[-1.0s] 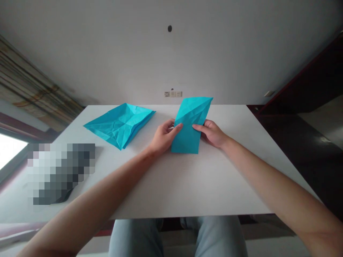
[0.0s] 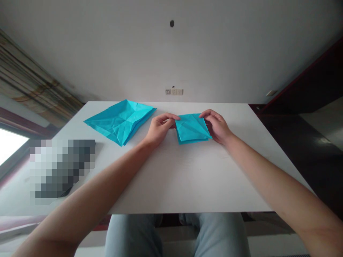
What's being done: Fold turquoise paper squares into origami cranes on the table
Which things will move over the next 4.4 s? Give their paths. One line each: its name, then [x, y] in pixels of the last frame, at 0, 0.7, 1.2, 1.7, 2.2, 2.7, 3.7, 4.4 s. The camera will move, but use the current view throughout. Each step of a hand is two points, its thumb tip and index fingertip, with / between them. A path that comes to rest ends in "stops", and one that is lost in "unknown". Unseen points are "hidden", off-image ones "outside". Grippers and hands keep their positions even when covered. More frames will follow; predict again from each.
folded turquoise paper sheet: [192, 128] [186, 129] [188, 118] [188, 119] [192, 124] [185, 127] [188, 137] [190, 131]
left hand: [178, 118]/[178, 120] [185, 124]/[182, 115] [179, 116]/[176, 114] [174, 115]/[178, 111] [179, 121]/[183, 115] [180, 121]/[178, 121] [183, 127]/[179, 121] [183, 126]/[180, 117]
right hand: [200, 115]/[201, 117] [192, 125]/[189, 122] [196, 117]/[194, 112] [197, 118]/[194, 111] [197, 118]/[194, 113] [201, 118]/[192, 120] [194, 122]/[197, 112] unknown

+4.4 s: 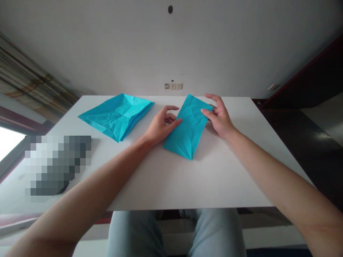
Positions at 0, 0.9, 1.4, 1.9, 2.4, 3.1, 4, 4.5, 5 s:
folded turquoise paper sheet: [189, 126] [192, 103] [183, 121] [182, 120] [181, 120] [182, 121] [181, 129] [181, 127] [186, 129]
left hand: [182, 120]/[179, 111] [169, 114]/[171, 98] [182, 132]/[183, 126] [178, 126]/[185, 121] [183, 130]/[185, 124] [183, 130]/[184, 126] [175, 114]/[170, 105] [177, 120]/[169, 100] [181, 125]/[185, 117]

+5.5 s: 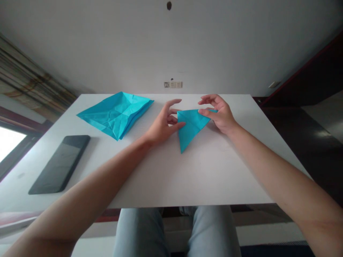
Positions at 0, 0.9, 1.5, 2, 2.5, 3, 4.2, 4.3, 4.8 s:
folded turquoise paper sheet: [191, 125] [187, 113] [189, 113] [188, 111] [188, 112] [188, 111] [191, 112] [189, 116] [197, 119]
left hand: [185, 125]/[181, 102] [186, 131]/[179, 107] [184, 122]/[181, 111] [186, 125]/[181, 107] [186, 126]/[181, 107] [187, 123]/[181, 109] [174, 108]/[180, 108] [180, 110]/[179, 109] [187, 113]/[186, 113]
right hand: [197, 113]/[201, 100] [198, 110]/[198, 101] [193, 120]/[199, 97] [193, 121]/[201, 91] [194, 119]/[201, 93] [194, 118]/[201, 94] [196, 117]/[217, 79] [194, 120]/[210, 83] [190, 118]/[194, 113]

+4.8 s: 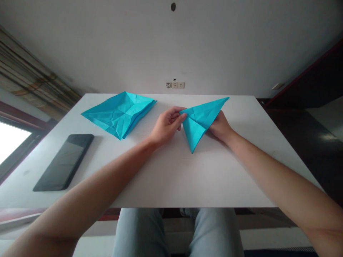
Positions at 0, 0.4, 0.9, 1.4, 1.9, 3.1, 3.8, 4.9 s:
folded turquoise paper sheet: [200, 120] [210, 120] [196, 121] [190, 125] [190, 126] [191, 130] [190, 130] [189, 128]
left hand: [191, 114]/[189, 113] [191, 114]/[191, 122] [188, 115]/[182, 106] [186, 125]/[186, 110] [181, 119]/[187, 108] [191, 143]/[193, 126] [185, 130]/[185, 129] [188, 134]/[190, 121]
right hand: [194, 119]/[197, 114] [193, 115]/[197, 110] [193, 115]/[192, 113] [190, 121]/[183, 116] [195, 122]/[193, 119] [196, 138]/[191, 124] [195, 131]/[191, 124] [201, 127]/[195, 124]

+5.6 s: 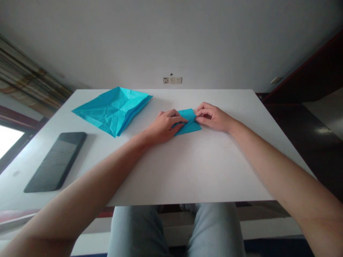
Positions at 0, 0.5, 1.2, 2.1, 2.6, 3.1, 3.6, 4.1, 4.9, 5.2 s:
left hand: [183, 124]/[188, 123] [184, 128]/[188, 119] [187, 130]/[179, 108] [180, 121]/[185, 113] [183, 130]/[185, 129] [185, 126]/[186, 116] [186, 126]/[183, 125] [190, 133]/[186, 120] [185, 126]/[183, 109] [181, 122]/[181, 110]
right hand: [194, 121]/[195, 122] [190, 121]/[190, 116] [193, 119]/[191, 118] [190, 128]/[188, 127] [192, 126]/[194, 125] [191, 132]/[189, 123] [191, 129]/[192, 122] [188, 126]/[189, 115] [190, 121]/[193, 115] [190, 121]/[194, 113]

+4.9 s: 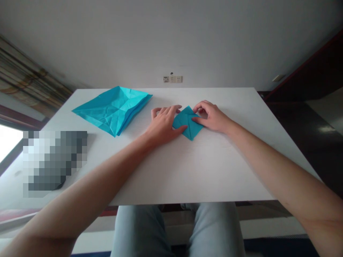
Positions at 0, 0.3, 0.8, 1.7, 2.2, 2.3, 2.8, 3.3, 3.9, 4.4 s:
folded turquoise paper sheet: [189, 124] [189, 126] [189, 125] [188, 126] [190, 131] [186, 131] [183, 127] [189, 126] stops
left hand: [185, 126]/[183, 108] [181, 121]/[182, 109] [183, 113]/[183, 112] [186, 114]/[187, 110] [190, 121]/[186, 114] [188, 116]/[182, 116] [176, 118]/[183, 115] [183, 128]/[182, 124] [182, 132]/[184, 127] [183, 121]/[182, 119]
right hand: [191, 120]/[194, 114] [190, 120]/[194, 112] [193, 114]/[192, 113] [192, 115]/[189, 110] [193, 114]/[192, 104] [192, 119]/[192, 105] [189, 130]/[187, 118] [200, 120]/[199, 119] [196, 129]/[196, 122] [200, 127]/[196, 118]

